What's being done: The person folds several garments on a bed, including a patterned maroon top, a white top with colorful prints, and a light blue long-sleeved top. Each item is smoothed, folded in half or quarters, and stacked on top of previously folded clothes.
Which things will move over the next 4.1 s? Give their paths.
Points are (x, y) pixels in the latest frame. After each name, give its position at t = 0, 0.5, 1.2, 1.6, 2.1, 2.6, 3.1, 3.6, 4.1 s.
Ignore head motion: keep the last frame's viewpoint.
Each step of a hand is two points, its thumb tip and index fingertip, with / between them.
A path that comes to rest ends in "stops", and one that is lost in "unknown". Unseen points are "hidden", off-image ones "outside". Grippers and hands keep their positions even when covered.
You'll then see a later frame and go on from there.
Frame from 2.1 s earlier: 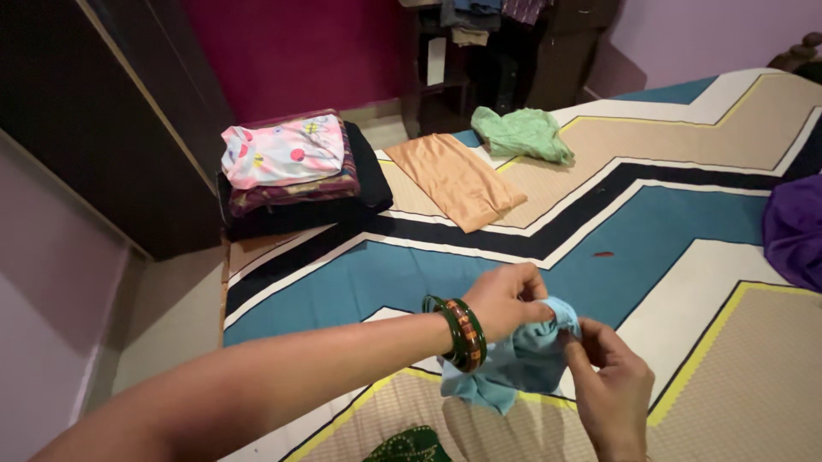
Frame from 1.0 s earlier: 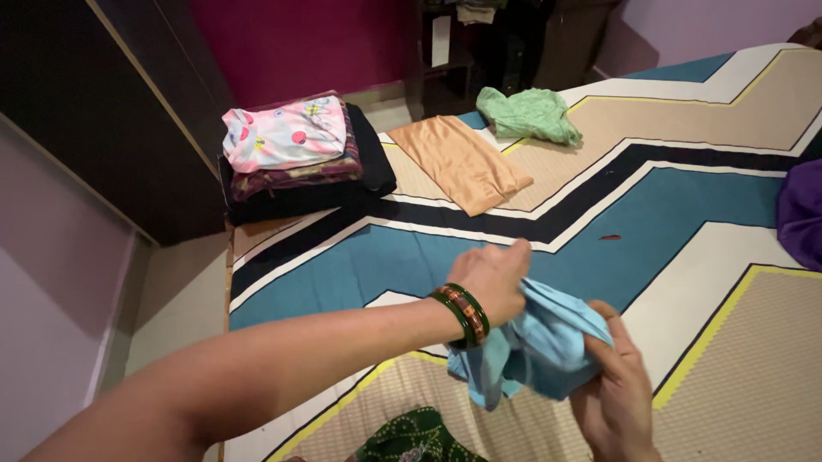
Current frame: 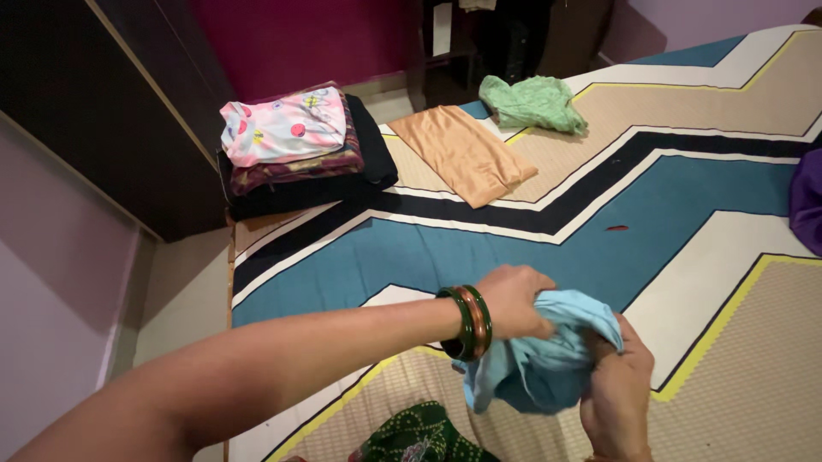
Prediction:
light blue long-sleeved top: (542, 353) (547, 360) (545, 359) (544, 349) (537, 346) (541, 352) (541, 349) (547, 349) (549, 331)
left hand: (544, 317)/(545, 308) (564, 326)/(560, 311) (550, 328)/(555, 315) (553, 316)/(555, 296) (528, 303)/(536, 285) (548, 322)/(542, 297) (538, 307)/(541, 289) (538, 311)/(541, 287) (566, 298)/(578, 293)
right hand: (584, 322)/(583, 304) (582, 324)/(582, 305) (589, 321)/(584, 305) (567, 327)/(572, 304) (563, 338)/(569, 302) (582, 332)/(580, 312) (564, 338)/(570, 307) (598, 331)/(591, 299) (595, 324)/(583, 307)

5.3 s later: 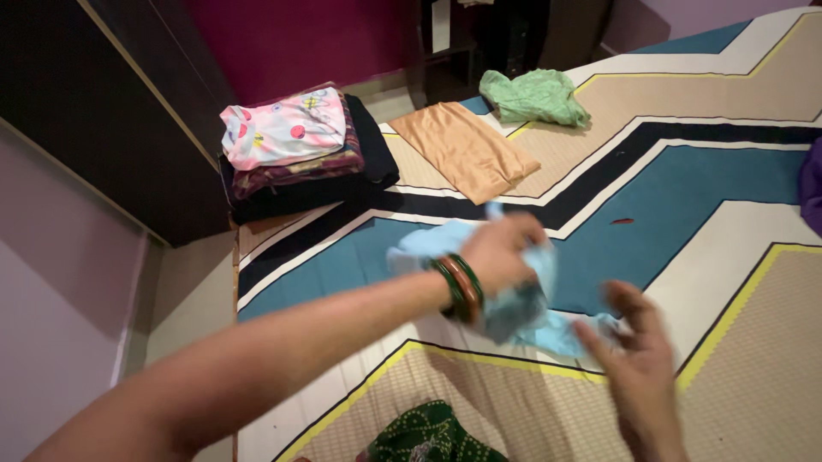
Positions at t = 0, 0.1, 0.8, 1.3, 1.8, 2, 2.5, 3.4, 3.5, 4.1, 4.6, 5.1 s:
light blue long-sleeved top: (514, 295) (535, 354) (561, 349) (568, 357) (551, 351) (558, 355) (541, 350) (549, 355) (547, 352) (549, 347) (551, 359) (552, 375)
left hand: (526, 275)/(532, 246) (566, 328)/(576, 309) (542, 307)/(553, 289) (557, 325)/(558, 303) (553, 308)/(558, 298) (567, 329)/(558, 312) (550, 315)/(556, 301) (533, 324)/(532, 306) (529, 316)/(534, 298) (539, 308)/(544, 292) (543, 327)/(544, 304) (569, 352)/(564, 328)
right hand: (589, 335)/(624, 299) (573, 340)/(582, 309) (605, 328)/(601, 319) (604, 331)/(593, 323) (569, 338)/(559, 331) (600, 331)/(584, 322) (560, 331)/(560, 322) (574, 351)/(580, 308) (569, 358)/(575, 309) (579, 348)/(584, 306) (575, 346)/(590, 308) (582, 343)/(589, 315)

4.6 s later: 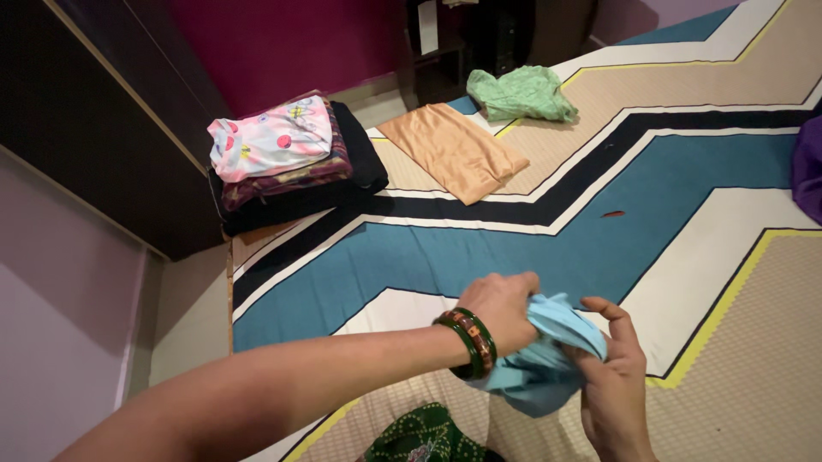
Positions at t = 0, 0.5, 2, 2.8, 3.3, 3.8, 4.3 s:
light blue long-sleeved top: (542, 357) (544, 372) (520, 295) (475, 299) (467, 278) (454, 284) (433, 293)
left hand: (533, 325)/(534, 301) (560, 349)/(554, 324) (473, 272)/(487, 251) (481, 258)/(493, 261) (477, 268)/(491, 274) (469, 281)/(476, 262) (421, 257)/(435, 259)
right hand: (566, 342)/(580, 304) (573, 339)/(580, 310) (716, 317)/(736, 296) (484, 322)/(485, 318) (458, 299)/(460, 283) (445, 298)/(441, 286) (448, 297)/(446, 272)

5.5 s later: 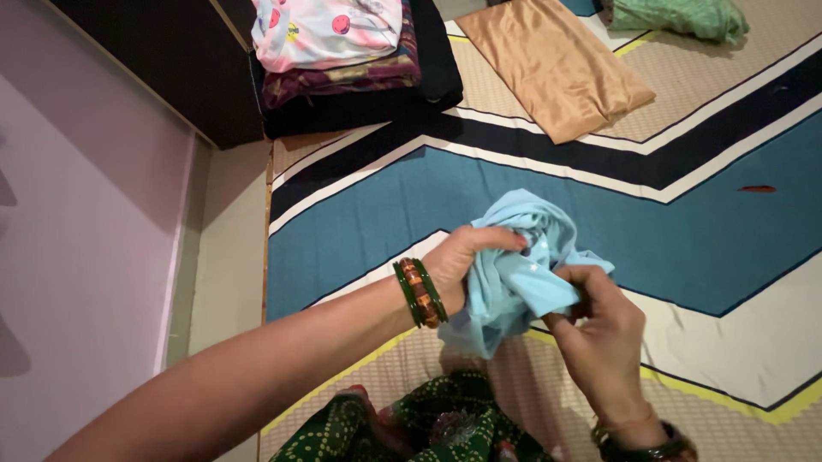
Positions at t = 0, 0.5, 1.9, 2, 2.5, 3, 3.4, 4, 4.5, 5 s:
light blue long-sleeved top: (520, 269) (537, 249) (544, 276) (537, 284) (553, 256) (570, 260) (581, 261) (591, 213) (539, 216) (584, 248)
left hand: (522, 244)/(534, 245) (519, 223)/(540, 224) (547, 291)/(570, 272) (543, 298)/(561, 277) (427, 169)/(429, 160) (454, 230)/(439, 198) (445, 224)/(441, 222) (384, 128)/(377, 135) (427, 209)/(414, 171) (396, 275)/(391, 273)
right hand: (541, 307)/(556, 275) (551, 311)/(559, 294) (629, 298)/(600, 279) (645, 289)/(611, 272) (806, 292)/(749, 277) (668, 308)/(686, 287) (520, 332)/(528, 280) (773, 233)/(752, 216) (563, 282)/(576, 264) (689, 255)/(684, 264)

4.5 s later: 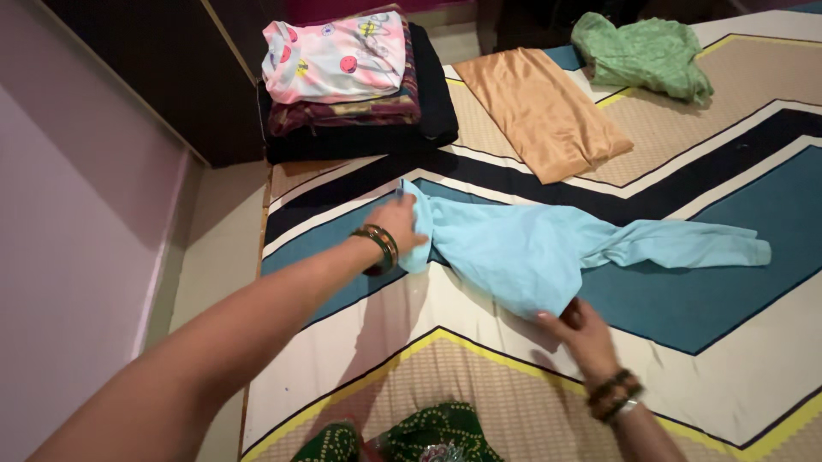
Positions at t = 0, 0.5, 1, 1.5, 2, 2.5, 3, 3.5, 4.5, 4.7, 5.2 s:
light blue long-sleeved top: (527, 252) (568, 283) (600, 303) (536, 284) (515, 258) (503, 277) (557, 193) (480, 264) (482, 255) (483, 260) (518, 274)
left hand: (421, 240)/(410, 203) (388, 303)/(383, 300) (510, 324)/(488, 313) (440, 230)/(445, 242) (387, 184)/(400, 193) (404, 265)/(399, 274) (383, 116)/(395, 112) (384, 212)/(367, 186) (517, 260)/(514, 265) (533, 244)/(529, 255) (406, 250)/(375, 230)
right hand: (548, 315)/(560, 298) (663, 294)/(658, 302) (658, 338)/(668, 324) (628, 335)/(635, 324) (650, 312)/(643, 316) (582, 327)/(588, 348) (754, 223)/(735, 233) (662, 259)/(649, 277) (555, 290)/(532, 291) (542, 315)/(524, 310) (650, 306)/(635, 301)

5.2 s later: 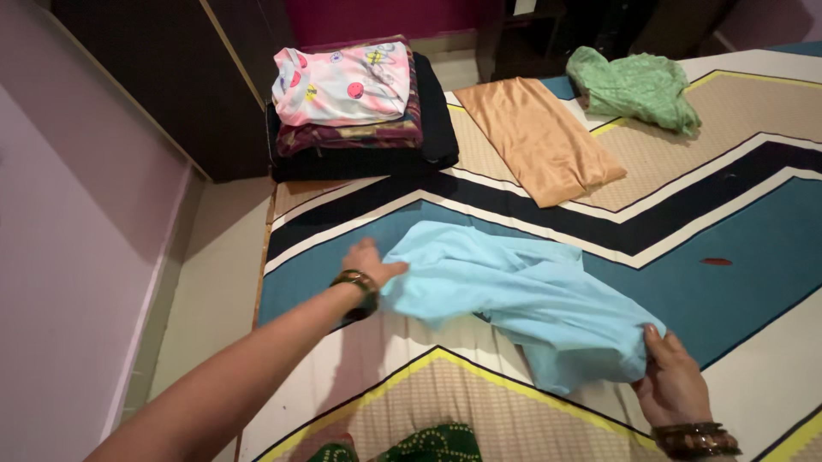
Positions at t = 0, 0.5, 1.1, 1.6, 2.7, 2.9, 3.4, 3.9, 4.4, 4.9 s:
light blue long-sleeved top: (520, 295) (538, 269) (637, 126) (538, 290) (543, 292) (537, 297) (528, 316) (533, 321) (519, 307) (533, 319)
left hand: (410, 270)/(380, 249) (397, 168)/(398, 175) (435, 98)/(425, 103) (428, 303)/(411, 310) (389, 318)/(373, 313) (422, 315)/(400, 319) (404, 334)/(383, 330) (466, 217)/(448, 198) (466, 232)/(457, 229) (456, 226)/(447, 220)
right hand: (650, 329)/(636, 323) (727, 286)/(713, 285) outside (672, 393)/(675, 376) (670, 395)/(669, 381) (668, 407)/(671, 387) (676, 403)/(684, 405) (616, 257)/(622, 253) (575, 132)/(582, 118) (695, 301)/(696, 320)

